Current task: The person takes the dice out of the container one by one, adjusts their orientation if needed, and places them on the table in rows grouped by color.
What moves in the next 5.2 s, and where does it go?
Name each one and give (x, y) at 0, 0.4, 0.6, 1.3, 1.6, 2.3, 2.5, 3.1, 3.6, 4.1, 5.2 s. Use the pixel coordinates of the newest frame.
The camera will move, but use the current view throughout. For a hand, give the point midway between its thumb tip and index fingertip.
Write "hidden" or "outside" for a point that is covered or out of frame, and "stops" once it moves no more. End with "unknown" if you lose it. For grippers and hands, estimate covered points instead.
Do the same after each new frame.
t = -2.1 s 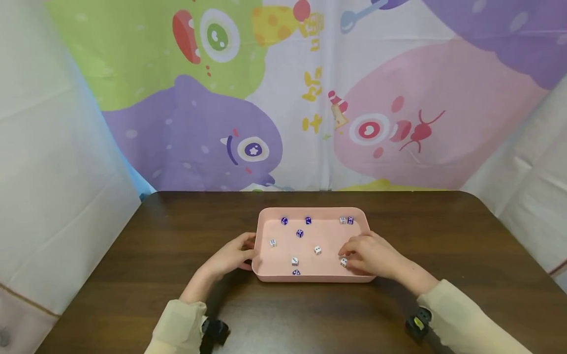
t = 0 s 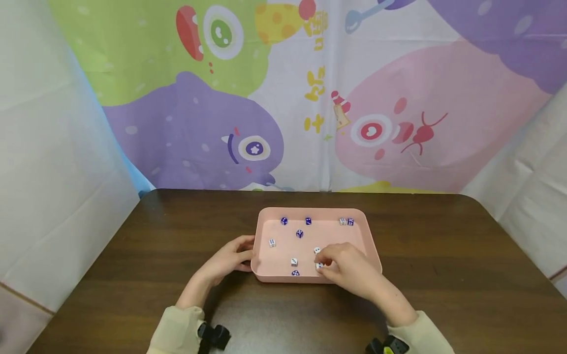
white die: (319, 266) (308, 277) (301, 281) (279, 298) (274, 304) (270, 316) stops
right hand: (313, 261) (301, 272) (295, 276) (275, 294) (270, 300) (267, 311) (267, 312) unknown

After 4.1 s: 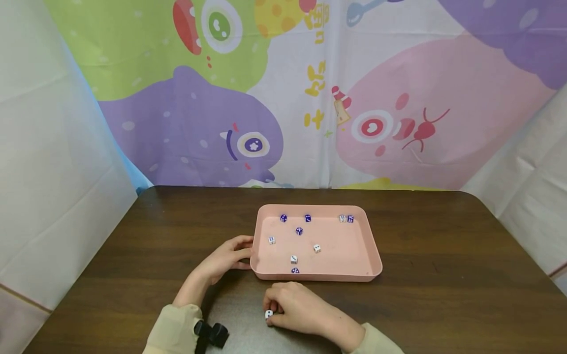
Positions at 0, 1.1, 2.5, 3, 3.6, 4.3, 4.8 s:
white die: (294, 259) (294, 259) hidden hidden (291, 261) (290, 282) (287, 297)
right hand: (265, 311) (268, 292) (283, 258) (284, 255) (285, 257) (282, 276) (279, 292)

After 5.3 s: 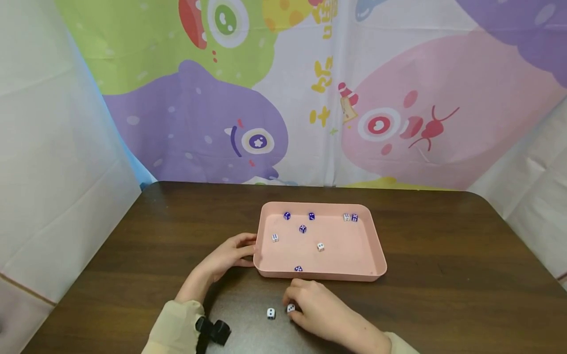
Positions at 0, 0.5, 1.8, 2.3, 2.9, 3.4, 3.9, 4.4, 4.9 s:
right hand: (284, 302) (281, 308) (283, 297) (293, 265) (303, 244) (312, 239) stops

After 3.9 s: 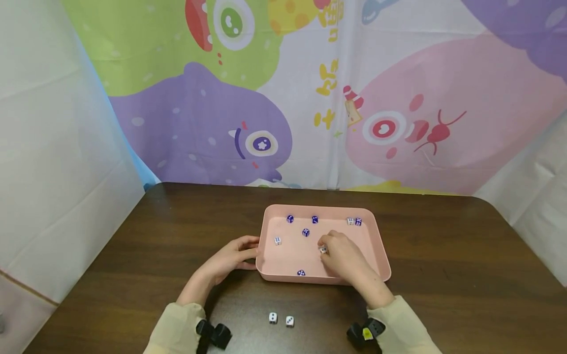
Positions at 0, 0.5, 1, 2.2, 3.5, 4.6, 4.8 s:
white die: (323, 250) (323, 252) (319, 252) (316, 271) (307, 320) stops
right hand: (317, 246) (318, 247) (314, 246) (311, 266) (303, 313) (299, 308) (296, 298)

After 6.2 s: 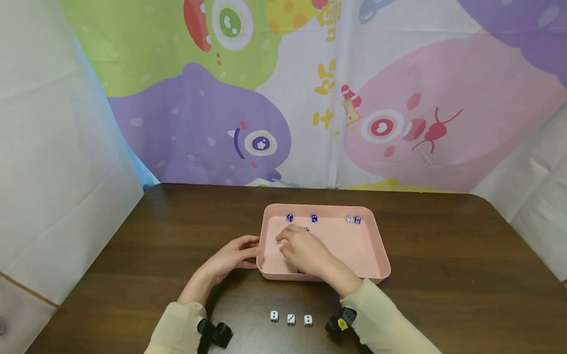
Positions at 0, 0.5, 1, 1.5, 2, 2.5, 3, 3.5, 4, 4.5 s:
white die: (277, 240) (277, 243) (281, 248) (285, 251) (292, 253) (307, 261) (316, 270) (318, 284) (321, 303) (324, 315)
right hand: (276, 240) (273, 241) (278, 243) (284, 248) (285, 246) (300, 253) (310, 261) (311, 275) (315, 293) (319, 304)

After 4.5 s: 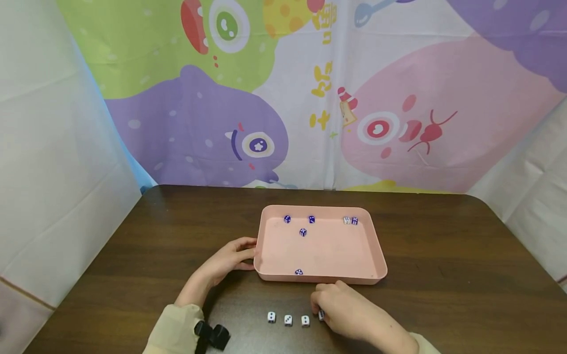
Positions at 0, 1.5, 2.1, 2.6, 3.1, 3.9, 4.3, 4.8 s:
white die: (346, 220) (346, 220) (346, 220) (346, 221) (345, 222) (346, 228) (350, 233) (349, 235)
right hand: (316, 305) (315, 284) (335, 235) (340, 221) (337, 222) (340, 226) (342, 231) (342, 233)

